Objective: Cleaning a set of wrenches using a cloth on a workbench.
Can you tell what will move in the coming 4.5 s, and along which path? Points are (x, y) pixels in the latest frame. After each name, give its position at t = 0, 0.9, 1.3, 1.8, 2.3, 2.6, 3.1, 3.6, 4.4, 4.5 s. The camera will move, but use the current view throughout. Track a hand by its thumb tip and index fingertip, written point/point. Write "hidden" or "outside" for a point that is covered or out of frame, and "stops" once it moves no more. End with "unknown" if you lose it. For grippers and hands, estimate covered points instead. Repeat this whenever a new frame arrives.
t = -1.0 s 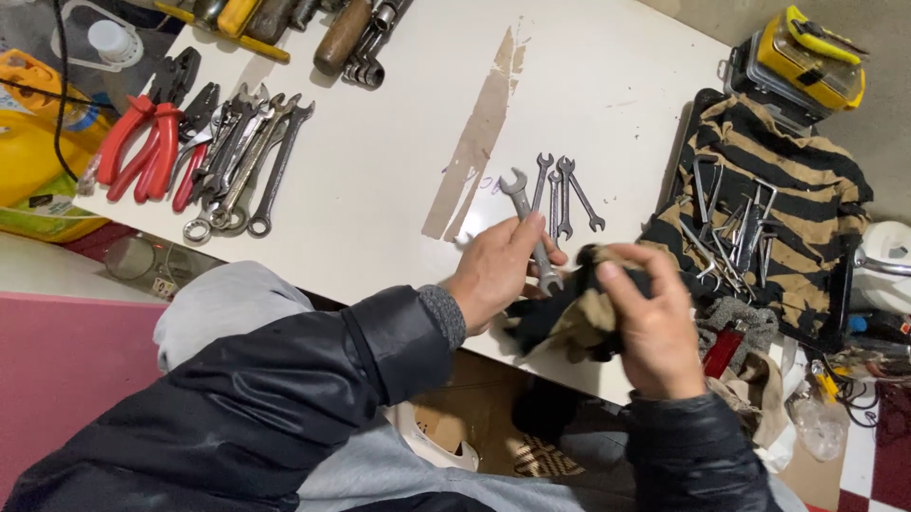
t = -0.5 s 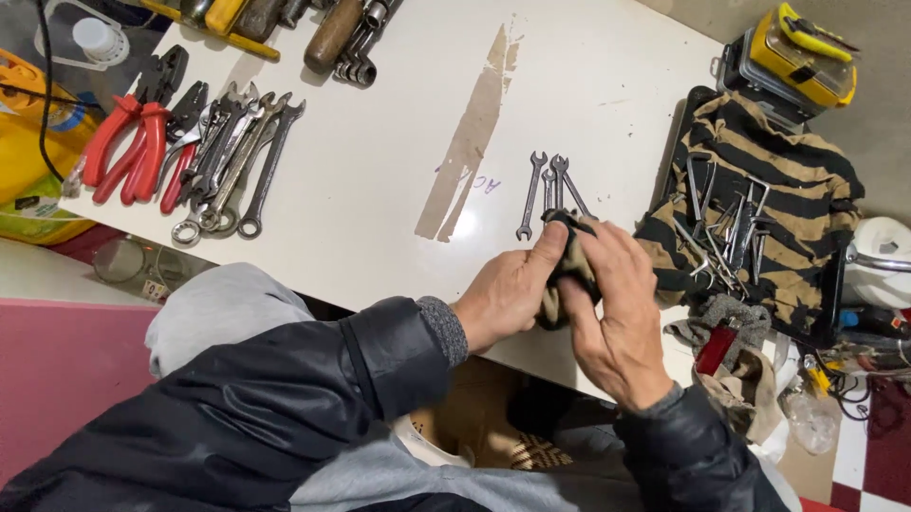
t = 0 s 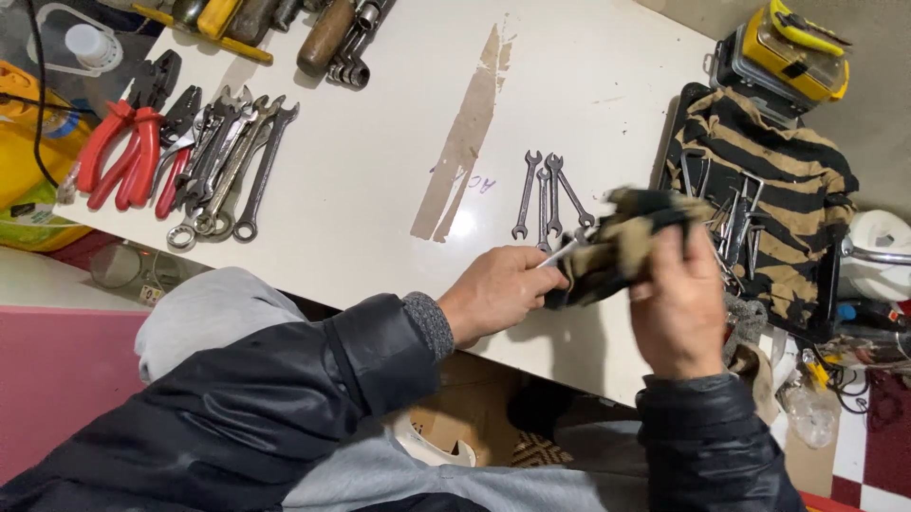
steel open-end wrench: (557, 256) hidden hidden (548, 235) (553, 251) (537, 243) (499, 263) (545, 290) (527, 272) (533, 289)
small black and tan striped rag: (623, 246) (578, 263) (591, 273) (612, 277) (595, 296) (604, 310) (611, 341) (627, 317) (587, 296) (570, 305)
left hand: (555, 272)/(556, 289) (538, 276)/(536, 282) (551, 283)/(544, 289) (579, 243)/(555, 244) (573, 284)/(554, 279) (569, 280)/(554, 269) (494, 276)/(501, 298) (531, 297)/(539, 311) (516, 294)/(518, 292) (519, 308)/(523, 301)
right hand: (658, 219)/(646, 195) (582, 241)/(596, 224) (620, 223)/(628, 230) (591, 323)/(647, 206) (618, 333)/(640, 244) (634, 343)/(649, 312) (606, 319)/(627, 321) (667, 280)/(674, 293) (613, 282)/(621, 259) (583, 284)/(598, 259)

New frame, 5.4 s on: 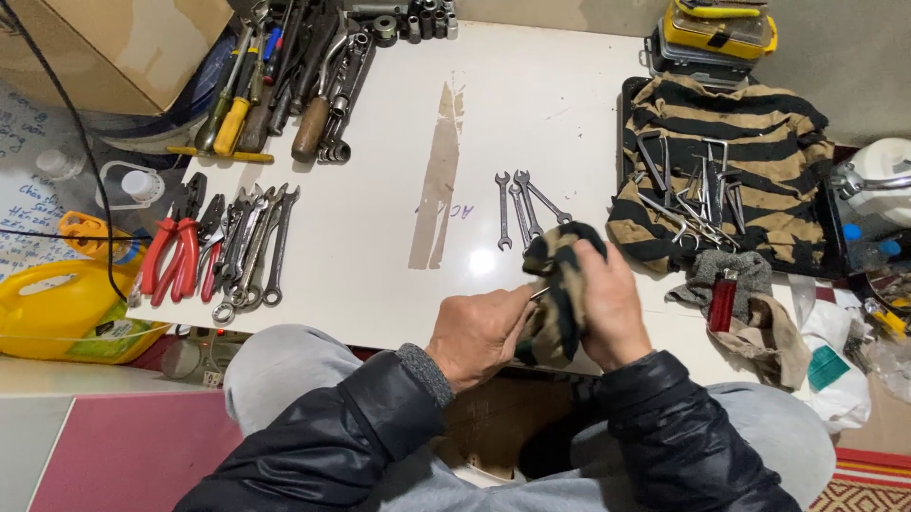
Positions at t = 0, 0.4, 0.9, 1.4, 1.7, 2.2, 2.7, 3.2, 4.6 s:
left hand: (532, 305)/(534, 301) (512, 287)/(527, 300) (519, 294)/(522, 308) (519, 299)/(526, 309) (520, 297)/(529, 310) (522, 299)/(525, 313) (522, 296)/(515, 311) (519, 298)/(512, 309) (524, 293)/(525, 316)
right hand: (577, 239)/(563, 246) (543, 284)/(552, 229) (556, 266)/(561, 248) (559, 261)/(565, 252) (574, 262)/(566, 260) (565, 252)/(573, 252) (572, 238)/(572, 251) (554, 261)/(567, 252) (554, 255)/(547, 256)

